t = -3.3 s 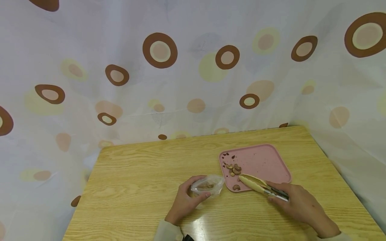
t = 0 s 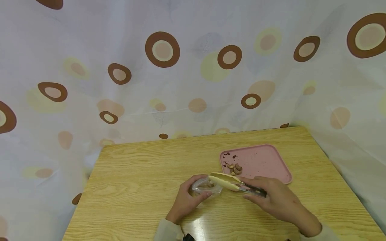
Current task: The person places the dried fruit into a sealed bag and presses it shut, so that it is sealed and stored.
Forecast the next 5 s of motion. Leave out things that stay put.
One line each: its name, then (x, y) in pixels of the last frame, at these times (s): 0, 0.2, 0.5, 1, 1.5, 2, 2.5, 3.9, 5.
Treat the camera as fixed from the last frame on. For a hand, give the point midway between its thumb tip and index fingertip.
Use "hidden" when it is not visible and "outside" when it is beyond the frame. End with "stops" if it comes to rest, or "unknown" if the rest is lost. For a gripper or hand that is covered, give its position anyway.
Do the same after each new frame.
yellow-tipped metal tongs: (238, 184) (236, 184) (235, 185) (238, 184) (243, 182) (249, 184) (253, 187) (257, 188) (257, 187)
right hand: (243, 184) (241, 184) (241, 184) (243, 183) (247, 183) (253, 184) (257, 186) (262, 190) (262, 187)

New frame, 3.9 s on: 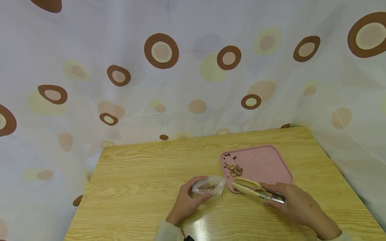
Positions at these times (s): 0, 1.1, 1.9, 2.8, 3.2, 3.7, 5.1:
yellow-tipped metal tongs: (258, 189) (257, 188) (260, 188) (258, 181) (255, 181) (245, 182) (235, 186)
cashew nut: (237, 189) (236, 186) (237, 181) (231, 172) (227, 172) (218, 175) hidden
right hand: (263, 191) (262, 188) (264, 188) (263, 181) (260, 181) (251, 182) (241, 186)

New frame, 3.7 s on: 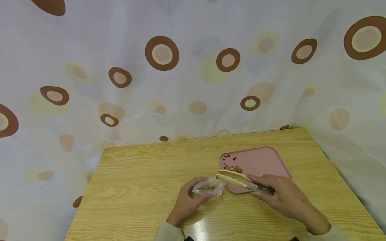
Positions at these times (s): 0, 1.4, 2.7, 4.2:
yellow-tipped metal tongs: (245, 182) (235, 186) (246, 183) (259, 181)
right hand: (251, 182) (240, 186) (251, 183) (264, 181)

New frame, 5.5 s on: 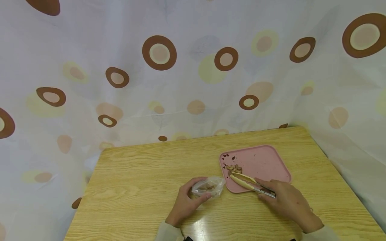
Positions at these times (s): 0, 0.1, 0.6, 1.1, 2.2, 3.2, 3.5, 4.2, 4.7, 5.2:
yellow-tipped metal tongs: (253, 184) (253, 184) (255, 182) (255, 180) (245, 185) (239, 188) (240, 188) (242, 186) (246, 184) (250, 182)
cashew nut: (231, 173) (231, 173) (231, 169) (228, 166) (215, 173) (208, 181) hidden hidden hidden hidden
right hand: (257, 185) (258, 185) (260, 182) (260, 181) (250, 185) (244, 188) (244, 187) (246, 185) (250, 184) (254, 182)

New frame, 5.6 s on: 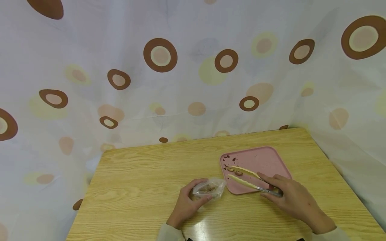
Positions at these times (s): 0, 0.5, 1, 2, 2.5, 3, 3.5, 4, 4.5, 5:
yellow-tipped metal tongs: (255, 181) (258, 181) (260, 182) (262, 183) (262, 182) (263, 181) (262, 180) (256, 179) (250, 182) (243, 184)
cashew nut: (239, 173) (239, 173) (239, 173) (239, 173) (240, 171) (239, 170) (237, 168) (230, 168) (223, 171) (216, 175)
right hand: (260, 182) (263, 181) (265, 182) (267, 182) (267, 183) (267, 181) (266, 179) (262, 180) (254, 181) (248, 184)

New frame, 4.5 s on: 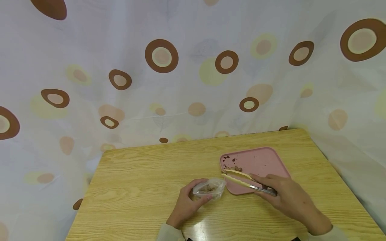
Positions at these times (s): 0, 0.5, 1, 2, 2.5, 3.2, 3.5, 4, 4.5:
yellow-tipped metal tongs: (250, 183) (243, 185) (239, 186) (239, 186) (241, 185) (246, 182) (248, 180) (251, 177) (253, 176)
cashew nut: (223, 171) (216, 175) (212, 178) hidden hidden hidden hidden hidden hidden
right hand: (254, 181) (248, 184) (243, 186) (244, 186) (247, 185) (250, 181) (253, 179) (256, 177) (258, 176)

